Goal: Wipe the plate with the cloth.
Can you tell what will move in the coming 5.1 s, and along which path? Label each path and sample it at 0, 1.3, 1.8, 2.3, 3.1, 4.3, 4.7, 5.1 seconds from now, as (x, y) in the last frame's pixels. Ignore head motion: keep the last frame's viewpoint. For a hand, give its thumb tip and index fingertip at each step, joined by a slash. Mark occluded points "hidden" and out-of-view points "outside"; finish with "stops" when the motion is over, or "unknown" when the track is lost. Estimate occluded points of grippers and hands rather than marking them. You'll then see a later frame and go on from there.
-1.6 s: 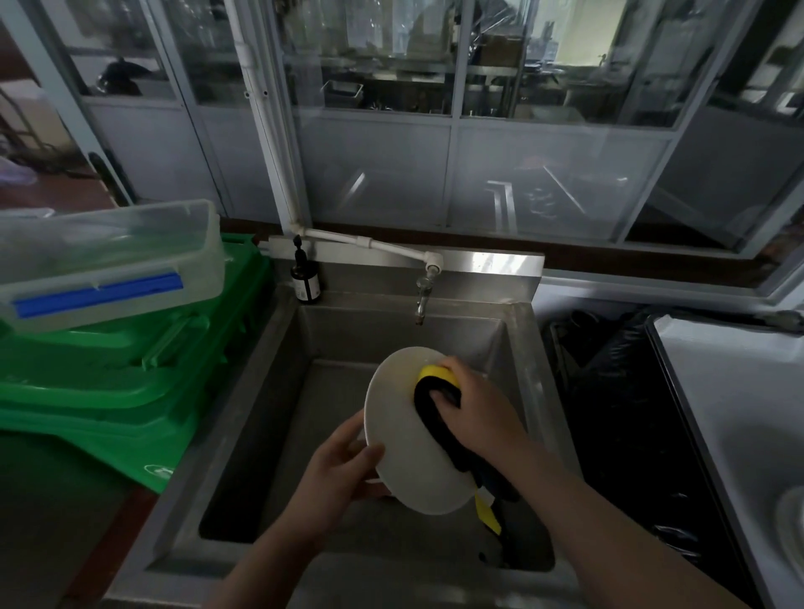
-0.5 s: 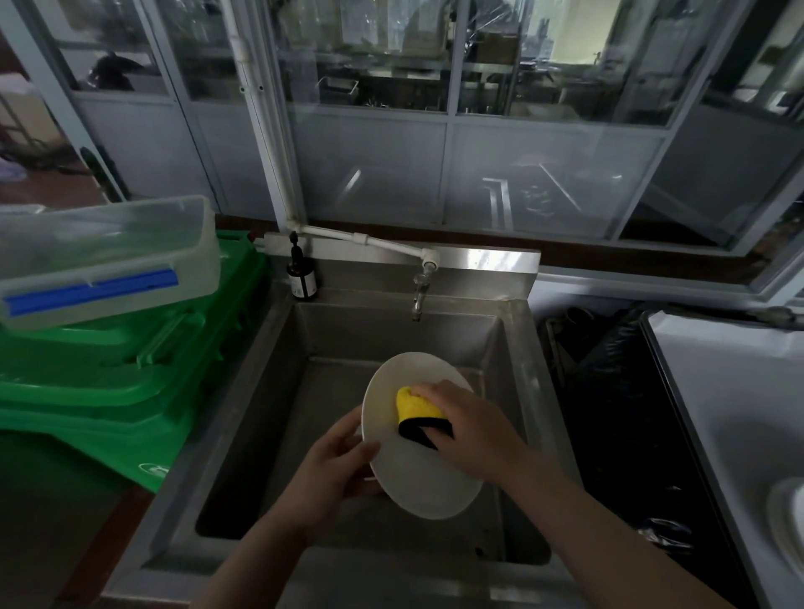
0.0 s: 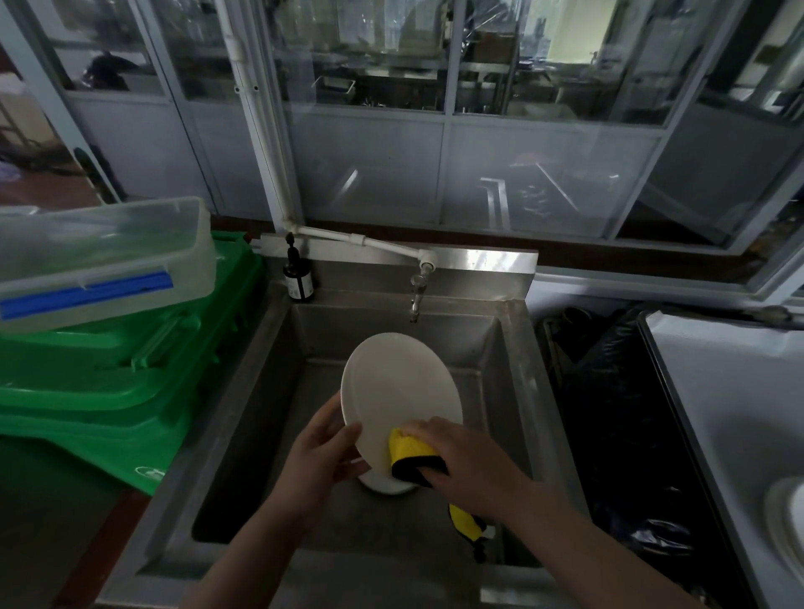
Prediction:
white round plate: (401, 407) (433, 447) (444, 446) (441, 442) (441, 434) (441, 455) (444, 439) (437, 421)
yellow and dark grey cloth: (417, 458) (440, 420) (441, 403) (428, 434) (424, 483) (457, 435) (479, 422) (499, 433)
left hand: (359, 425)/(356, 388) (393, 445)/(400, 410) (405, 444)/(410, 406) (403, 444)/(409, 409) (396, 442)/(400, 411) (408, 458)/(417, 419) (403, 453)/(410, 412) (397, 442)/(393, 400)
right hand: (411, 463)/(399, 420) (427, 393)/(423, 365) (431, 381)/(433, 348) (415, 439)/(411, 395) (418, 484)/(401, 438) (438, 373)/(446, 355) (474, 368)/(483, 360) (503, 391)/(507, 388)

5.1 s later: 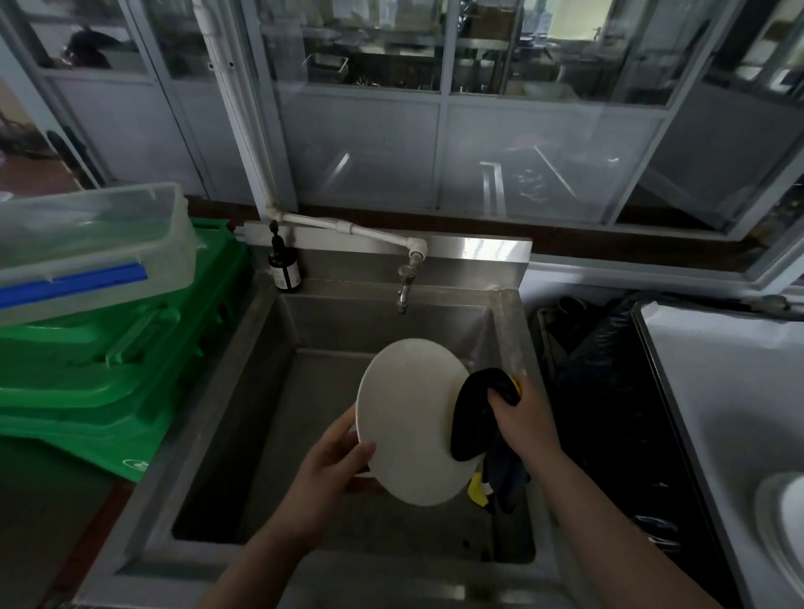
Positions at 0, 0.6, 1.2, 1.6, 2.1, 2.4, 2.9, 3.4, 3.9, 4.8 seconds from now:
white round plate: (418, 422) (394, 369) (404, 376) (388, 389) (374, 390) (377, 393) (391, 392) (413, 394) (420, 368) (424, 394)
yellow and dark grey cloth: (484, 433) (433, 474) (499, 473) (540, 466) (539, 485) (538, 485) (525, 511) stops
left hand: (375, 445)/(373, 400) (359, 404)/(352, 368) (359, 400)/(351, 374) (339, 407)/(339, 395) (321, 408)/(326, 397) (325, 410)/(332, 405) (332, 403)/(343, 404) (341, 396)/(358, 399) (341, 371)/(356, 362) (333, 380)/(347, 351)
right hand: (490, 388)/(494, 384) (437, 441)/(444, 429) (496, 426)/(505, 418) (557, 425)/(573, 420) (571, 468)/(583, 459) (569, 466)/(592, 453) (497, 391)/(489, 400) (488, 380)/(483, 381) (501, 376)/(490, 379) (502, 378)/(495, 363)

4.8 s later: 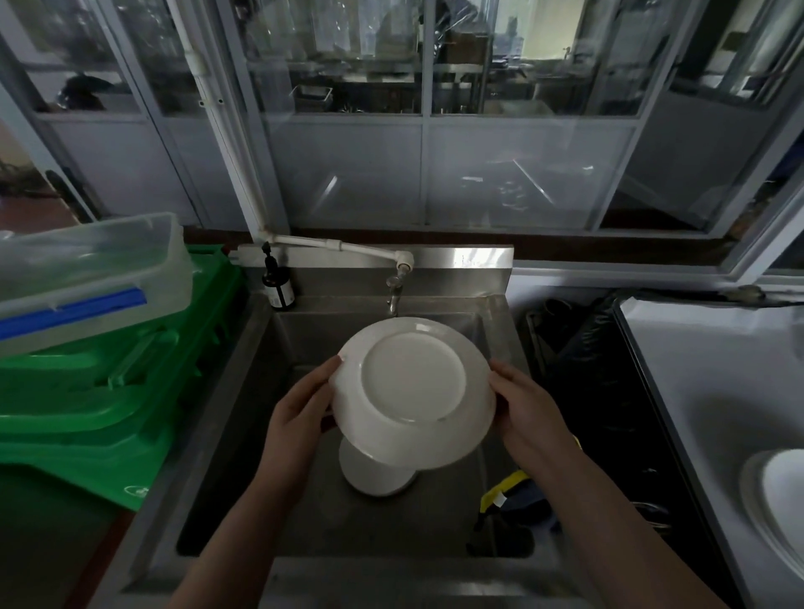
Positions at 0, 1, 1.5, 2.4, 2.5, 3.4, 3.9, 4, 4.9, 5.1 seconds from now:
white round plate: (413, 392) (412, 398) (385, 406) (379, 399) (378, 398) (395, 392) (391, 403) (401, 407) (397, 413) (400, 406)
yellow and dark grey cloth: (515, 501) (515, 501) (515, 501) (498, 447) (476, 424) (463, 397) (382, 329) (371, 341) (441, 453) (433, 473)
left hand: (326, 382)/(338, 355) (352, 378)/(368, 364) (336, 386)/(352, 376) (321, 383)/(343, 369) (323, 380)/(344, 366) (355, 370)/(381, 361) (366, 368)/(392, 368) (363, 372)/(389, 371) (352, 384)/(378, 373) (355, 379)/(383, 369)
right hand: (486, 373)/(480, 360) (480, 400)/(466, 385) (492, 464)/(492, 453) (499, 473)/(497, 458) (489, 425)/(493, 413) (464, 323)/(469, 346) (377, 343)/(381, 331) (362, 361)/(367, 348) (457, 374)/(459, 375) (451, 389)/(451, 398)

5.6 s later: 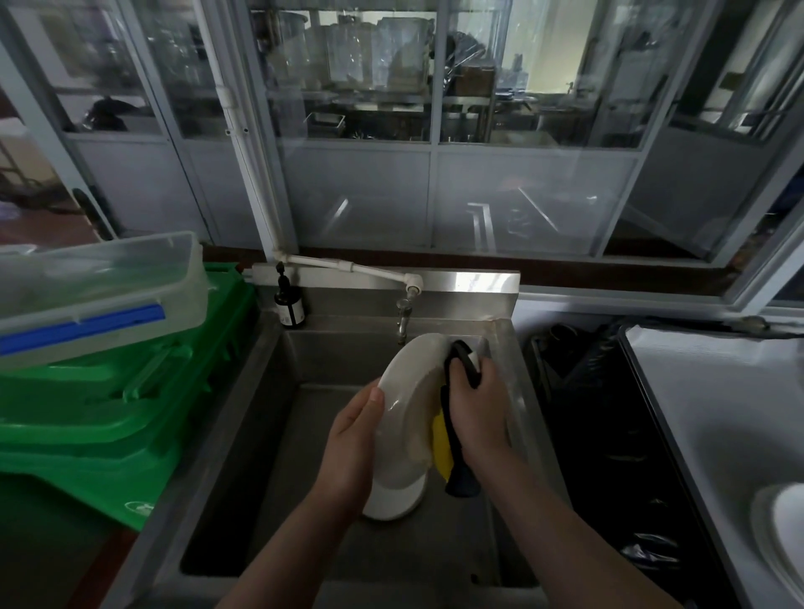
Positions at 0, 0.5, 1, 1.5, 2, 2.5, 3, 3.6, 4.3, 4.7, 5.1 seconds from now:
white round plate: (415, 411) (405, 419) (399, 424) (403, 419) (410, 416) (409, 408) (394, 406) (397, 409) (400, 415) stops
yellow and dark grey cloth: (454, 427) (405, 371) (397, 380) (451, 444) (476, 486) (452, 449) (410, 442) (388, 410) (425, 430) (462, 465) (456, 491)
left hand: (379, 390)/(404, 379) (367, 391)/(396, 382) (350, 396)/(380, 394) (351, 392)/(379, 388) (358, 384)/(385, 381) (365, 388)/(390, 380) (358, 386)/(386, 380) (347, 389)/(378, 391) (345, 394)/(372, 394) (349, 397)/(374, 393) (341, 393)/(369, 388)
right hand: (457, 357)/(457, 365) (388, 385)/(393, 371) (379, 402)/(382, 388) (436, 372)/(440, 360) (481, 391)/(481, 395) (448, 385)/(451, 382) (392, 400)/(393, 401) (367, 440)/(367, 426) (402, 424)/(403, 413) (448, 410)/(449, 409) (472, 400)/(478, 394)

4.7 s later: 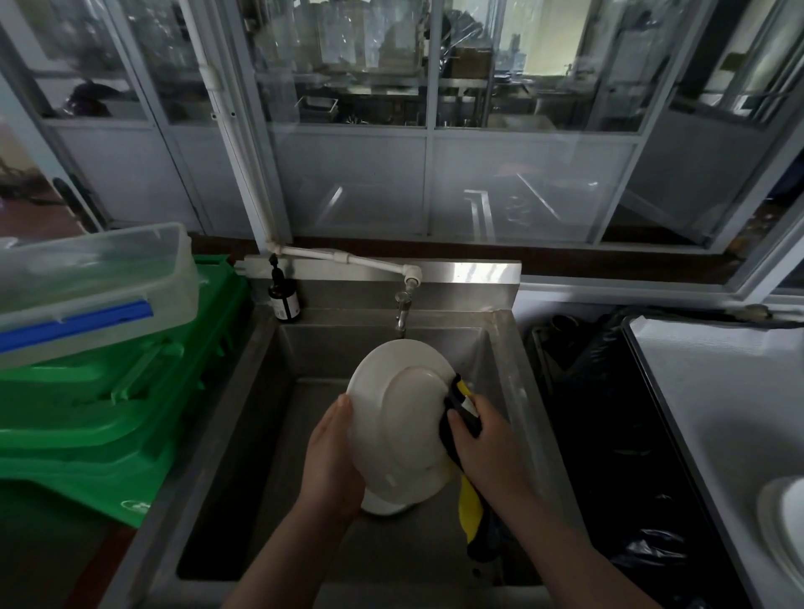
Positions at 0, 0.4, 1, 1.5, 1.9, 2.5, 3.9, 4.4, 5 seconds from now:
white round plate: (403, 422) (405, 418) (402, 400) (390, 395) (376, 396) (370, 397) (365, 400) (365, 402) (375, 400)
yellow and dark grey cloth: (467, 467) (464, 493) (480, 453) (440, 432) (398, 417) (394, 425) (418, 485) (385, 449) (424, 457)
left hand: (348, 398)/(375, 394) (339, 395)/(369, 388) (338, 385)/(363, 375) (335, 382)/(358, 373) (322, 385)/(343, 374) (305, 389)/(328, 379) (306, 397)/(320, 391) (314, 394)/(336, 389) (318, 394)/(339, 386)
right hand: (452, 410)/(453, 409) (476, 399)/(482, 391) (458, 404)/(464, 413) (399, 428)/(409, 438) (363, 446)/(370, 434) (374, 461)/(378, 448) (414, 441)/(416, 427) (369, 468)/(384, 465) (410, 475)/(420, 472)

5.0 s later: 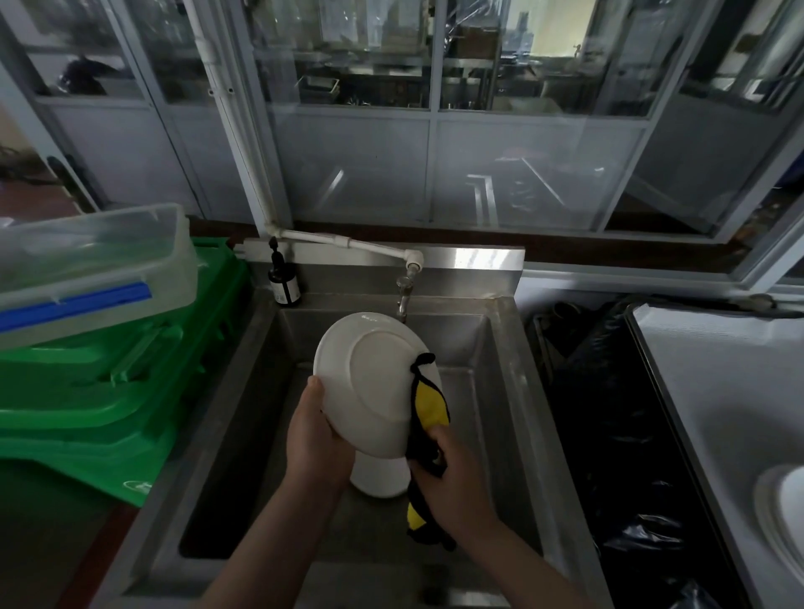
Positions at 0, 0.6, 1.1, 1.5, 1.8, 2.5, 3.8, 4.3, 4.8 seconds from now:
white round plate: (376, 384) (413, 416) (415, 430) (417, 431) (416, 431) (412, 435) (427, 454) (491, 466) (699, 531)
yellow and dark grey cloth: (427, 439) (492, 484) (547, 474) (546, 485) (541, 492) (561, 512) stops
left hand: (318, 378)/(339, 370) (348, 390)/(369, 388) (349, 400)/(371, 397) (353, 401)/(374, 399) (349, 404)/(370, 399) (344, 405)/(362, 401) (328, 394)/(348, 387) unknown
right hand: (410, 458)/(420, 456) (480, 436)/(489, 435) (550, 436)/(558, 432) (578, 453)/(596, 426) (554, 435)/(567, 407) (473, 406)/(462, 412) (520, 395)/(477, 392) (589, 421)/(542, 413) (771, 495)/(758, 481)

